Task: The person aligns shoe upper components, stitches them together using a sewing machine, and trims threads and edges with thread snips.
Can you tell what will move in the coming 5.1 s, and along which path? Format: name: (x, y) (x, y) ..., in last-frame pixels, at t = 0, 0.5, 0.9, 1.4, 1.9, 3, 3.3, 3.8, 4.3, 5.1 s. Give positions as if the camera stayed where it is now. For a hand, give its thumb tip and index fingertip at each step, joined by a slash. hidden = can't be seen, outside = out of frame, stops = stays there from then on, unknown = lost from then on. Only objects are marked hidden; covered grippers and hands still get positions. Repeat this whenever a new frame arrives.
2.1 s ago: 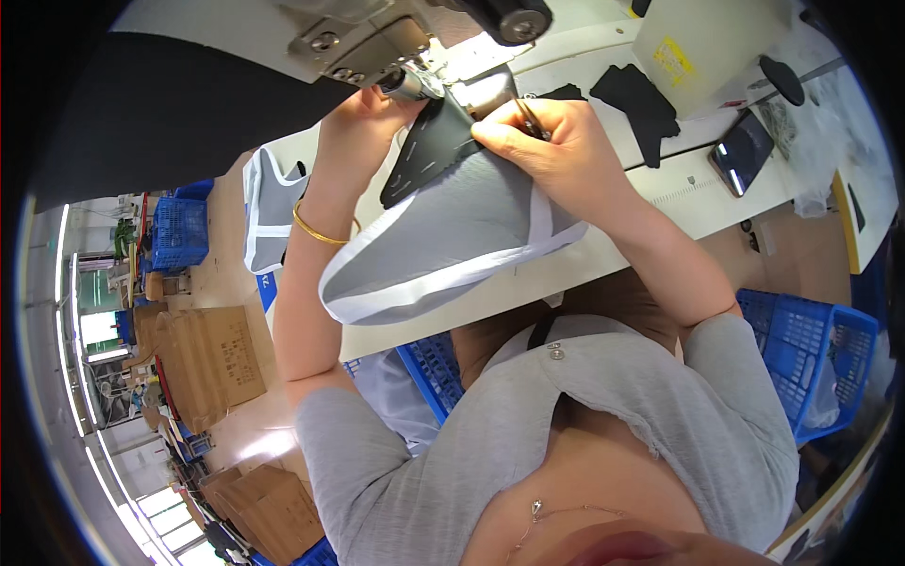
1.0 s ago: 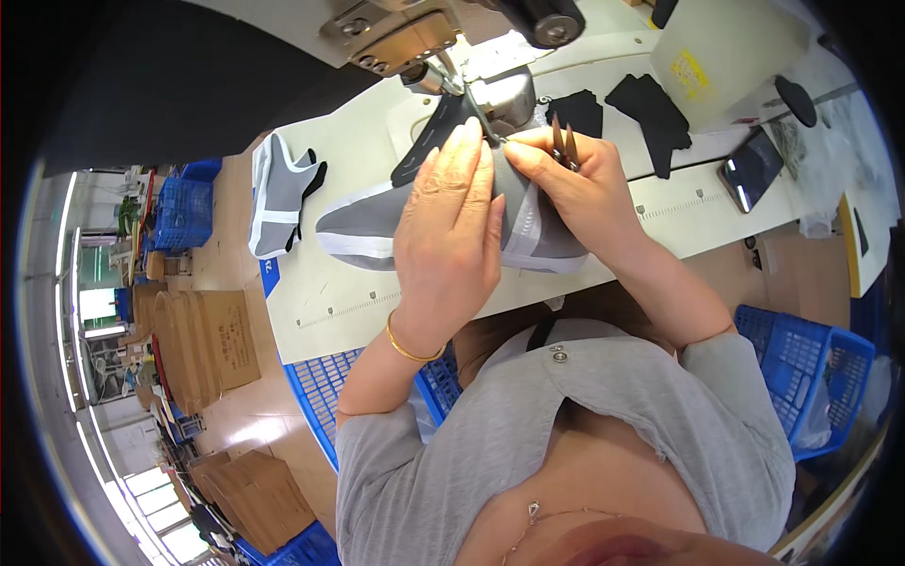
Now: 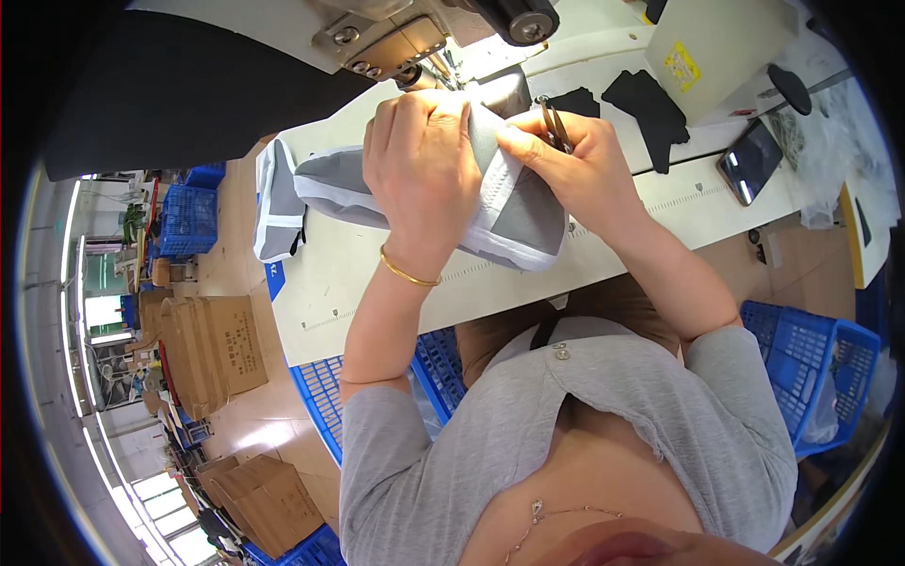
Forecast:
gray shoe upper with white trim: (484, 191) (497, 180) (498, 183) (413, 170) (425, 187) (481, 305) (472, 304) (482, 310) (480, 298) (414, 220)
metal thread snips: (554, 127) (553, 113) (549, 112) (545, 116) (522, 218) (555, 208) (571, 234) (552, 233) (552, 233) (552, 159)
left hand: (463, 109)/(463, 103) (466, 140)/(460, 113) (462, 138)/(457, 112) (459, 238)/(440, 214) (423, 235)/(416, 216) (492, 252)/(502, 236) (473, 233)/(493, 224) (503, 255)/(498, 250) (491, 255)/(478, 242) (437, 152)/(442, 144)
right hand: (508, 138)/(506, 152) (504, 126)/(502, 140) (501, 126)/(501, 139) (501, 133)/(504, 135) (500, 271)/(469, 208) (528, 233)/(519, 227) (540, 248)/(522, 252) (536, 247)/(528, 231) (553, 237)/(545, 224) (507, 174)/(508, 179)

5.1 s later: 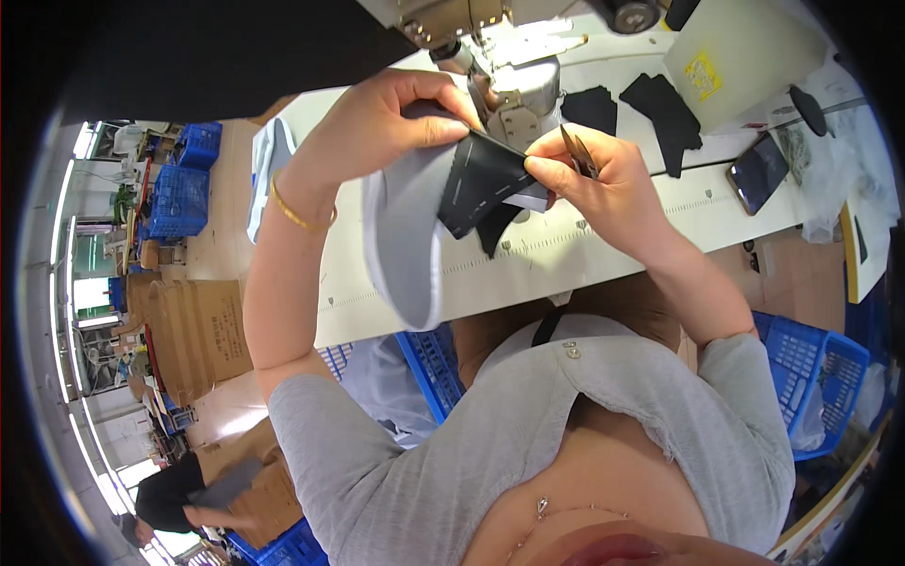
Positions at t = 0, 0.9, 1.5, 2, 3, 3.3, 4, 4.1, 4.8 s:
gray shoe upper with white trim: (431, 205) (404, 140) (419, 92) (390, 87) (413, 65) (362, 87) (432, 74) (392, 89) (493, 291)
metal thread snips: (580, 153) (581, 112) (573, 120) (556, 109) (535, 124) (540, 130) (560, 194) (561, 196) (543, 215)
left hand: (460, 135)/(466, 127) (425, 70)/(437, 58) (332, 136)/(330, 117) (485, 147)/(489, 110) (461, 112)/(469, 81) (454, 113)/(437, 73) (442, 82)/(438, 64) (362, 88)/(358, 77) (459, 207)/(474, 217)
right hand: (533, 164)/(532, 169) (528, 117)/(523, 130) (525, 118)/(521, 132) (508, 110)/(499, 123) (498, 124)/(469, 110) (502, 132)/(471, 117) (537, 180)/(516, 175) (541, 188)/(517, 173) (522, 223)/(522, 196)

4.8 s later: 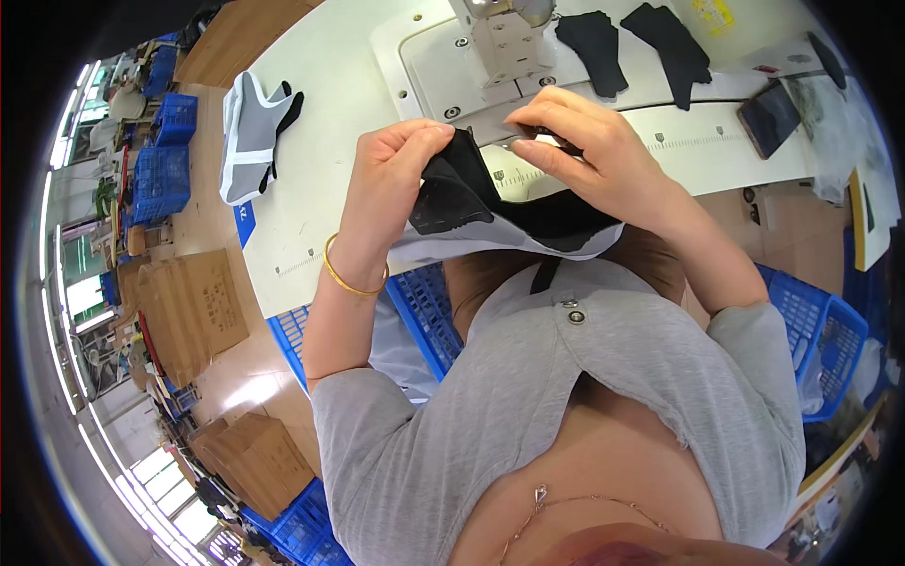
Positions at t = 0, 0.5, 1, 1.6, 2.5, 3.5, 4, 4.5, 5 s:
gray shoe upper with white trim: (488, 226) (503, 230) (520, 186) (522, 189) (381, 276) (367, 343) (353, 356) hidden hidden
gray shoe upper with white trim: (254, 139) (254, 139) (254, 139) (254, 139) (254, 139) (254, 139) (254, 139) (337, 90) (494, 227)
metal thread snips: (544, 137) (509, 143) (545, 100) (471, 100) hidden (502, 179) (541, 201) (566, 180) (549, 169)
left hand: (445, 132)/(463, 144) (473, 128)/(485, 152) (466, 151)/(443, 138) (467, 139)/(460, 117) (278, 287)/(291, 276) (397, 297)/(370, 298) (263, 205)/(234, 197) (334, 102)/(329, 104) (440, 192)/(459, 177)
right hand: (520, 145)/(519, 118) (522, 162)/(532, 137) (505, 124)/(518, 139) (481, 120)/(490, 96) (561, 137)/(536, 120) (504, 194)/(496, 181) (503, 213)/(500, 200) (527, 184)/(520, 154) (510, 197)/(509, 181)

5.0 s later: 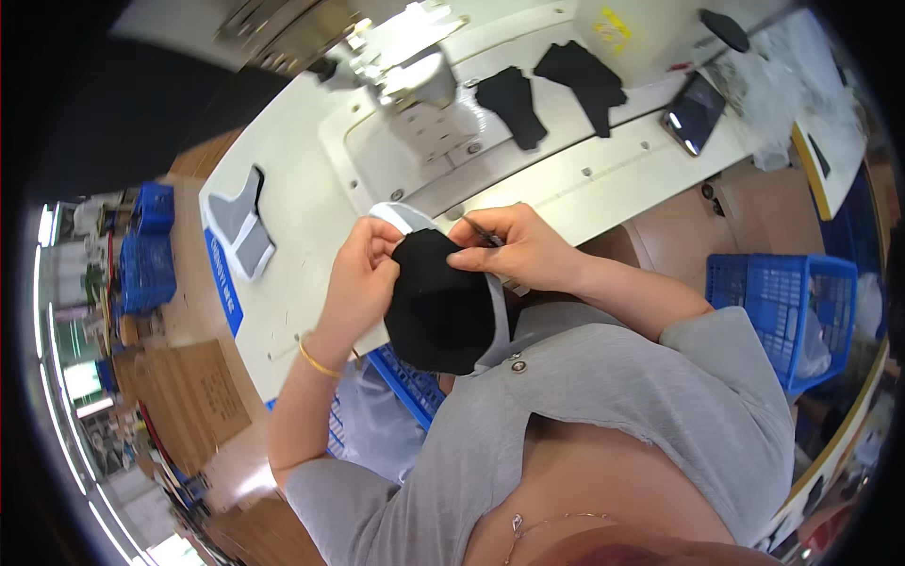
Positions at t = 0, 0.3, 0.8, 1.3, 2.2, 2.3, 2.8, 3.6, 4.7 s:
gray shoe upper with white trim: (441, 294) (463, 276) (476, 242) (489, 263) (469, 254) (442, 248) (372, 201) (374, 195) (391, 201)
metal thread snips: (482, 232) (552, 146) (591, 82) (506, 183) (503, 188) (492, 182) (457, 106) (441, 111) (465, 149)
black fabric piece: (585, 79) (585, 79) (552, 82) (481, 234) (463, 224) (442, 211) (378, 148) (375, 139) (376, 122)
left hand: (396, 270)/(409, 254) (433, 218)/(435, 232) (419, 180)/(424, 190) (419, 192)/(450, 194) (423, 184)/(425, 184) (410, 168)/(409, 168) (362, 102)/(359, 100) (346, 108)/(330, 96) (390, 166)/(396, 128)
right hand: (452, 265)/(451, 250) (522, 149)/(520, 142) (561, 93)/(567, 84) (481, 207)/(491, 203) (470, 197)/(475, 182) (458, 192)/(461, 182) (421, 116)/(446, 135) (412, 120)/(428, 132) (439, 173)/(422, 161)

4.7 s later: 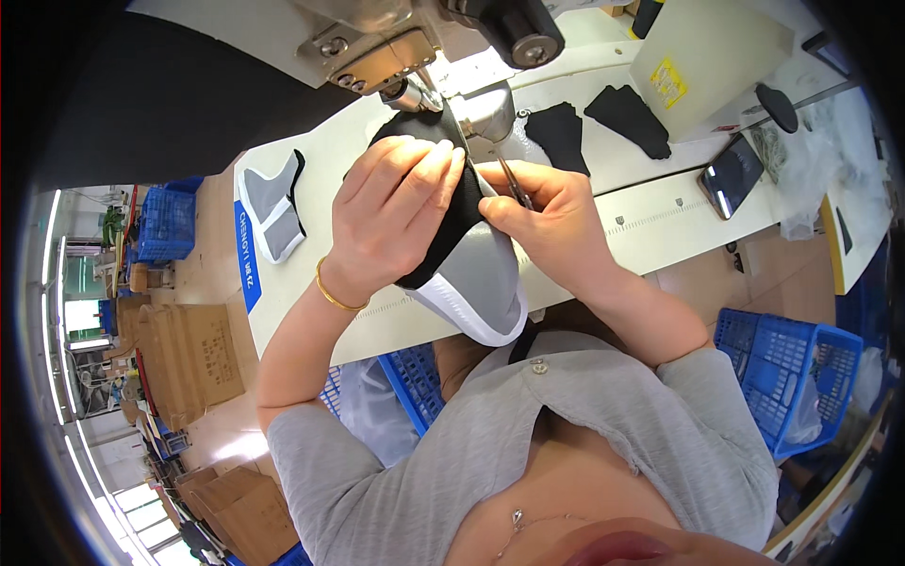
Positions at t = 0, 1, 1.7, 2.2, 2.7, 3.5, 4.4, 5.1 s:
gray shoe upper with white trim: (460, 255) (444, 218) (429, 263) (471, 315) (465, 271) (461, 290) stops
metal thread snips: (515, 185) (496, 133) (464, 226) (496, 246) (581, 131) (513, 213) (528, 185) (533, 189)
black fabric piece: (431, 141) (437, 151) (403, 189) (485, 303) (503, 256) (515, 285) (539, 258) (536, 261)
black fabric piece: (557, 136) (557, 136) (557, 136) (557, 136) (553, 138) (492, 256) (486, 250) (483, 252)
left hand: (439, 188)/(452, 154) (416, 145)/(417, 125) (415, 228)/(394, 170) (454, 264)/(461, 244) (454, 244)/(455, 249) (458, 238)/(461, 233) (454, 242)/(449, 237) (453, 248)/(448, 241)
right hand: (486, 205)/(471, 189) (466, 143)/(482, 157) (446, 215)/(457, 174) (497, 245)/(498, 217) (560, 134)/(568, 123) (501, 248)/(494, 230) (505, 210)/(512, 199) (503, 209)/(513, 207)

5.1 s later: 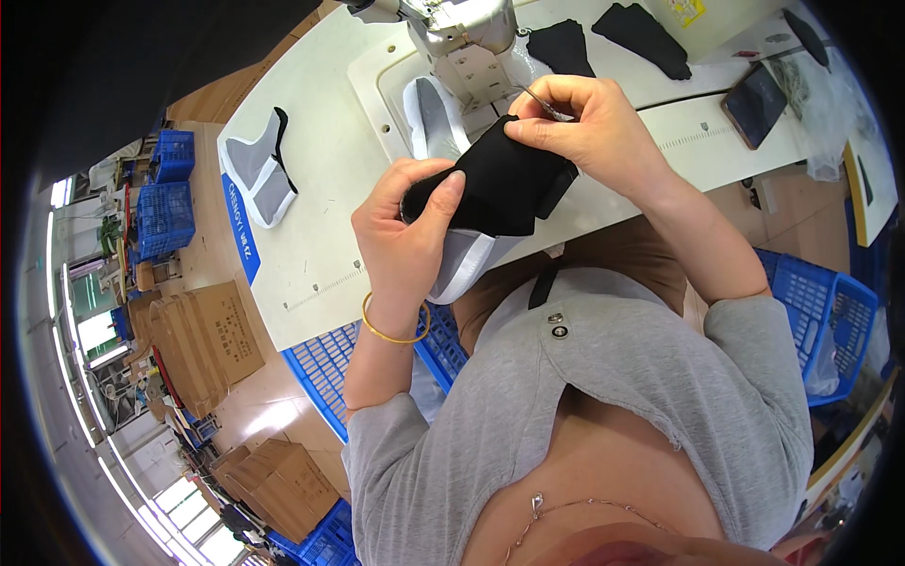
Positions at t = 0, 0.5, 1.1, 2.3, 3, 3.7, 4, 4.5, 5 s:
gray shoe upper with white trim: (464, 226) (411, 208) (362, 91) (328, 67) (326, 66) (312, 61) (285, 72) (295, 56) (368, 60)
metal thread snips: (546, 106) (539, 118) (534, 45) (516, 65) (524, 84) (503, 78) (498, 60) (480, 72) (509, 111)
black fabric piece: (495, 178) (461, 178) (433, 65) (403, 27) (406, 23) (366, 15) (325, 16) (329, 11) (392, 47)
left hand: (459, 178)/(452, 171) (414, 163)/(418, 152) (309, 0)/outside (427, 90)/(440, 57) (440, 84)/(452, 66) (426, 89)/(432, 59) (407, 71)/(425, 43) (397, 69)/(404, 29) (387, 43)/(375, 27)
right hand: (514, 129)/(524, 128) (506, 144)/(514, 141) (480, 65)/(483, 76) (463, 78)/(459, 78) (473, 92)/(458, 89) (447, 88)/(430, 88) (449, 71)/(424, 71) (437, 88)/(403, 54) (474, 115)/(439, 92)

